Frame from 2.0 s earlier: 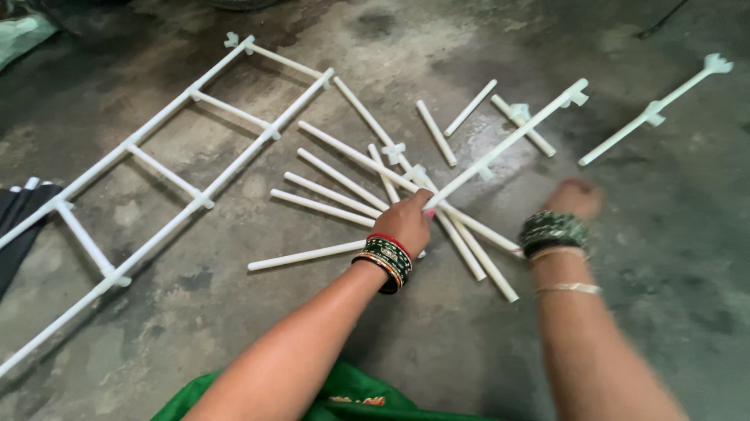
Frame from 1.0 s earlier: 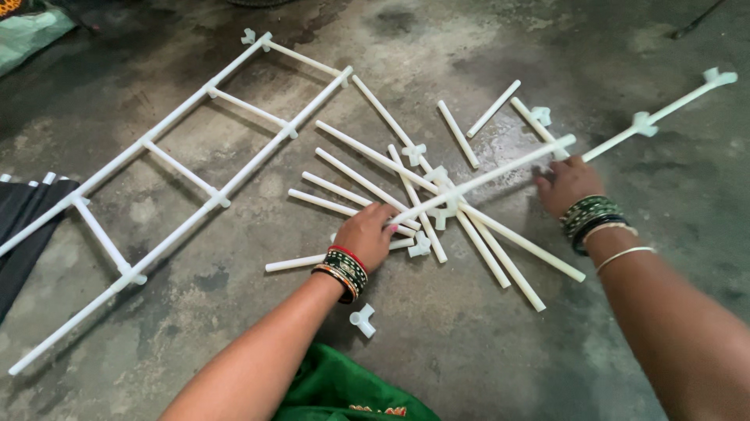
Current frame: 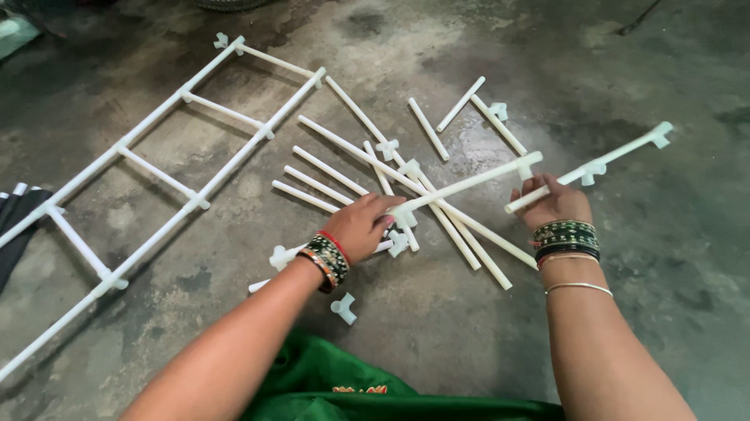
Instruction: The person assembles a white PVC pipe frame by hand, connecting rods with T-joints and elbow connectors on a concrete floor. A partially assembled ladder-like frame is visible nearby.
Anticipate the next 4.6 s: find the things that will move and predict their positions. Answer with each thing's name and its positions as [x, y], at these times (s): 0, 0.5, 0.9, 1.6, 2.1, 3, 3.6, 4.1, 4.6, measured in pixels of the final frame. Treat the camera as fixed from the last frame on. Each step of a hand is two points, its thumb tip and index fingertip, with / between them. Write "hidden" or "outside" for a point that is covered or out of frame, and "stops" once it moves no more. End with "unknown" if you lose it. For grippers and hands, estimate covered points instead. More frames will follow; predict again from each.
white pipe section with connectors: [404, 210] [365, 233] [363, 231] [364, 229] [368, 224] [374, 241] [380, 253] [392, 236] [352, 228]
white pipe section with connectors: [594, 167] [612, 175] [607, 177] [602, 177] [606, 172] [630, 161] [623, 155] [636, 169] [567, 121]
left hand: [389, 220]/[403, 201] [350, 240]/[366, 222] [351, 239]/[366, 221] [348, 236]/[365, 218] [357, 232]/[373, 216] [365, 248]/[379, 238] [373, 255]/[386, 248] [386, 242]/[395, 226] [349, 237]/[346, 228]
right hand: [552, 181]/[545, 177] [563, 173]/[564, 171] [551, 176]/[554, 173] [545, 179]/[550, 177] [548, 176]/[553, 175] [606, 172]/[574, 171] [589, 166]/[566, 168] [597, 177]/[572, 180] [497, 154]/[478, 156]

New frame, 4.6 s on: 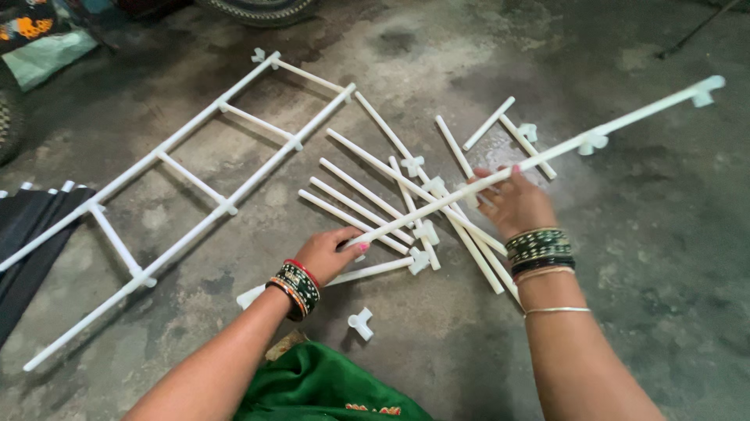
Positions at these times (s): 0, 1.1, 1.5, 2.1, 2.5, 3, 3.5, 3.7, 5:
white pipe section with connectors: [369, 237] [239, 241] [231, 236] stops
white pipe section with connectors: [592, 138] [352, 116] [351, 111] [358, 108] stops
white plastic connector: [427, 232] [427, 232] [427, 232] [427, 232] [449, 224] [514, 195] [522, 191] [518, 192] [491, 186]
short white pipe: [455, 147] [455, 147] [455, 147] [455, 147] [455, 147] [455, 147] [441, 143] [432, 148] [428, 192]
long white pipe: [438, 205] [438, 205] [438, 205] [438, 205] [438, 205] [447, 197] [444, 182] [447, 219] [447, 219]
left hand: [366, 246]/[363, 237] [241, 237]/[241, 241] [292, 216]/[282, 201] [412, 233]/[412, 222] [441, 229]/[449, 218] [451, 202]/[458, 181] [460, 168]/[459, 169] [457, 177]/[459, 180] [465, 189]/[483, 174]
right hand: [518, 168]/[498, 170] [361, 202]/[358, 195] [425, 203]/[421, 196] [476, 233]/[485, 215] [461, 235]/[466, 218] [509, 199]/[512, 187] [515, 199]/[518, 187] [513, 199]/[514, 188] [494, 195]/[490, 177]

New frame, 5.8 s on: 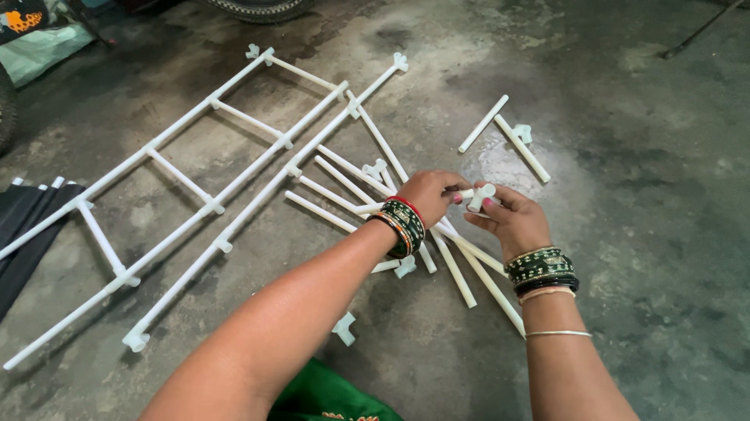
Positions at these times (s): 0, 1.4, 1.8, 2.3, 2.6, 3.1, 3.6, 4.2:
white plastic connector: [480, 196] [469, 207] [494, 210] [495, 204] [501, 206] [510, 208] [540, 197] [558, 203]
short white pipe: [416, 201] [413, 201] [441, 212] [450, 218] [450, 217] [455, 213] [473, 206] [489, 198]
white plastic connector: [405, 267] [405, 267] [405, 267] [405, 267] [405, 267] [405, 267] [412, 239] [420, 207]
left hand: [456, 194]/[470, 185] [436, 204]/[423, 201] [450, 210]/[439, 214] [452, 213]/[448, 232] [441, 218]/[438, 214] [444, 214]/[436, 211] [415, 283]/[408, 251] [425, 211]/[429, 195]
right hand: [486, 201]/[477, 188] [479, 204]/[469, 195] [508, 184]/[494, 196] [508, 176]/[496, 190] [510, 180]/[493, 206] [520, 185]/[503, 199] [517, 192]/[514, 195] [536, 195]/[526, 195]

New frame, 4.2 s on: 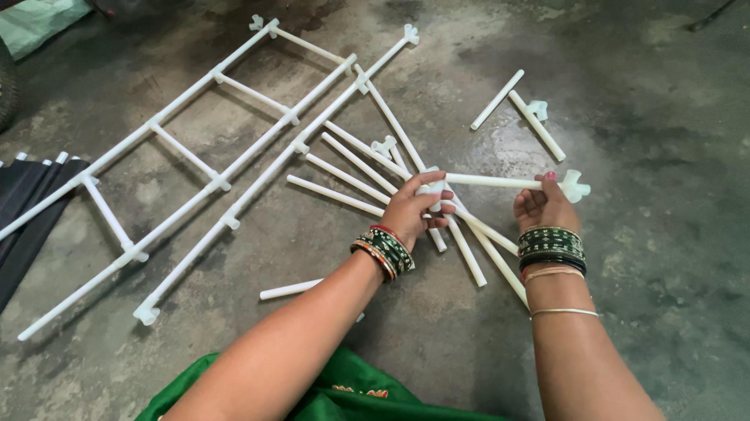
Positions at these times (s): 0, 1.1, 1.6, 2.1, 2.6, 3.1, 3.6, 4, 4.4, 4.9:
white plastic connector: [573, 186] [578, 180] [571, 184] [580, 189] [583, 192] [567, 173] [567, 160] [560, 162] [564, 164] [561, 170]
short white pipe: [502, 181] [511, 186] [512, 190] [519, 187] [518, 191] [510, 186] [511, 177] [503, 179] [505, 186] [502, 189]
white plastic connector: [431, 189] [448, 191] [452, 186] [456, 181] [457, 192] [448, 213] [457, 194] [452, 202] [446, 210] [442, 214]
short white pipe: [311, 285] [311, 285] [311, 285] [311, 285] [311, 285] [311, 285] [311, 285] [311, 285] [311, 285] [339, 252]
left hand: [436, 194]/[441, 178] [464, 199]/[461, 187] [456, 202]/[462, 192] [474, 170]/[449, 144] [456, 200]/[457, 185] [459, 187]/[462, 198] [461, 189]/[453, 188] [451, 184]/[449, 187] [400, 219]/[403, 206] [402, 253]/[396, 237]
right hand: [550, 178]/[539, 179] [523, 172]/[517, 175] [513, 179]/[508, 181] [523, 175]/[514, 180] [519, 178]/[512, 184] [508, 178]/[502, 176] [491, 174]/[483, 177] [483, 180]/[480, 180] [485, 185]/[487, 184] [480, 190]/[482, 189]

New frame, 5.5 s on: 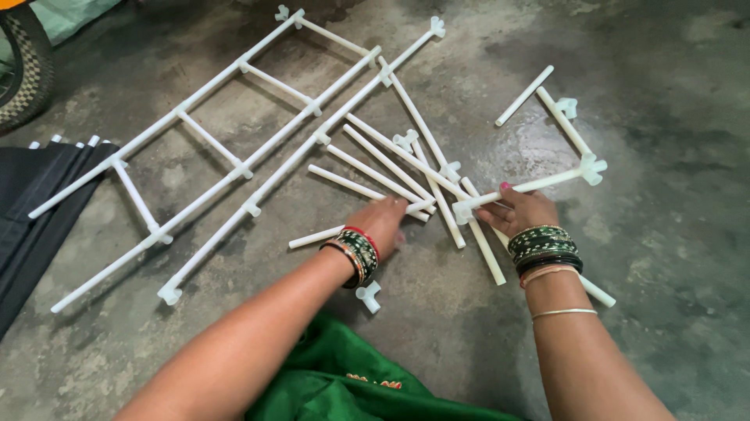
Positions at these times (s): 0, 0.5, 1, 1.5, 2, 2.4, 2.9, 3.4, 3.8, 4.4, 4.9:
white plastic connector: [592, 170] [591, 167] [593, 165] [611, 171] [651, 191] [689, 209] [702, 224] [712, 235] [736, 277] [725, 258] [703, 230]
short white pipe: [526, 188] [524, 185] [525, 184] [539, 184] [568, 189] [603, 192] [608, 194] [633, 195] [661, 212] [644, 205] [622, 191]
white plastic connector: [463, 212] [461, 210] [460, 207] [471, 201] [492, 192] [521, 179] [524, 176] [558, 164] [590, 165] [571, 166] [549, 164]
short white pipe: [362, 223] [362, 208] [381, 225] stops
short white pipe: [564, 122] [564, 122] [564, 122] [564, 122] [564, 122] [564, 122] [564, 122] [564, 122] [545, 109] [525, 124] [489, 137]
short white pipe: [524, 96] [524, 96] [524, 96] [524, 96] [524, 96] [524, 96] [524, 96] [524, 96] [524, 96] [500, 81] [456, 25]
long white pipe: [469, 200] [469, 200] [469, 200] [469, 200] [469, 200] [449, 207] [443, 199] stops
short white pipe: [389, 164] [389, 164] [386, 161] [398, 186] [392, 188] stops
short white pipe: [380, 178] [377, 187] [377, 194] stops
left hand: [400, 234]/[402, 210] [405, 209]/[414, 203] [418, 195]/[430, 184] [449, 215]/[453, 213] [429, 194]/[458, 167] [459, 201]/[461, 195] [467, 201]/[486, 189] [482, 164]/[500, 137] [548, 157]/[572, 140] [551, 154]/[565, 144] [501, 155]/[519, 145]
right hand: [504, 188]/[505, 186] [502, 186]/[503, 187] [501, 187]/[503, 183] [517, 181]/[515, 182] [542, 182]/[546, 178] [578, 177]/[581, 179] [581, 181]/[590, 181] [606, 178]/[615, 176] [650, 198]/[656, 199] [635, 191]/[632, 190] [615, 180]/[602, 180]

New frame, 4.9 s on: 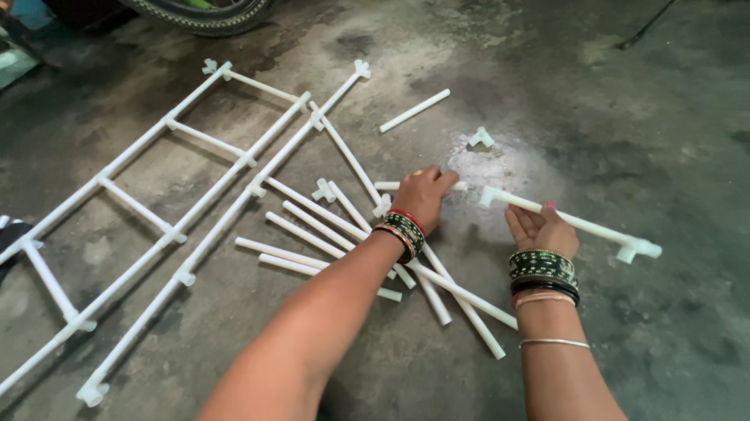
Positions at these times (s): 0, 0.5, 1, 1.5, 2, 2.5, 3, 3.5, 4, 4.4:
white plastic connector: [635, 248] [607, 232] [570, 204] [600, 193] [604, 204] [618, 181] [600, 179] [634, 179] [666, 194] [657, 192]
short white pipe: [559, 216] [536, 213] [504, 213] [539, 217] [539, 223] [549, 207] [537, 206] [577, 194] [609, 202] [602, 199]
white plastic connector: [489, 195] [466, 202] [441, 226] [477, 244] [474, 238] [483, 224] [473, 223] [524, 201] [551, 202] [547, 202]
short white pipe: [420, 186] [398, 215] [366, 239] [415, 266] [402, 270] [419, 244] [420, 245] [469, 219] [486, 220] [482, 220]
white plastic connector: [383, 206] [383, 206] [383, 206] [383, 206] [383, 206] [388, 214] [401, 214] [430, 203] [412, 222] [414, 225]
left hand: [441, 193]/[457, 181] [442, 206]/[452, 194] [416, 230]/[424, 228] [457, 251]/[458, 254] [450, 252]/[450, 250] [388, 199]/[382, 187] [401, 211]/[399, 202] [421, 204]/[421, 196] [414, 227]/[415, 208] [422, 227]/[426, 214]
right hand: [551, 206]/[540, 206] [526, 203]/[514, 202] [491, 205]/[482, 205] [539, 201]/[513, 223] [523, 217]/[502, 221] [525, 207]/[508, 197] [515, 206]/[501, 198] [495, 195]/[476, 192] [494, 205]/[499, 201] [490, 204]/[494, 201]

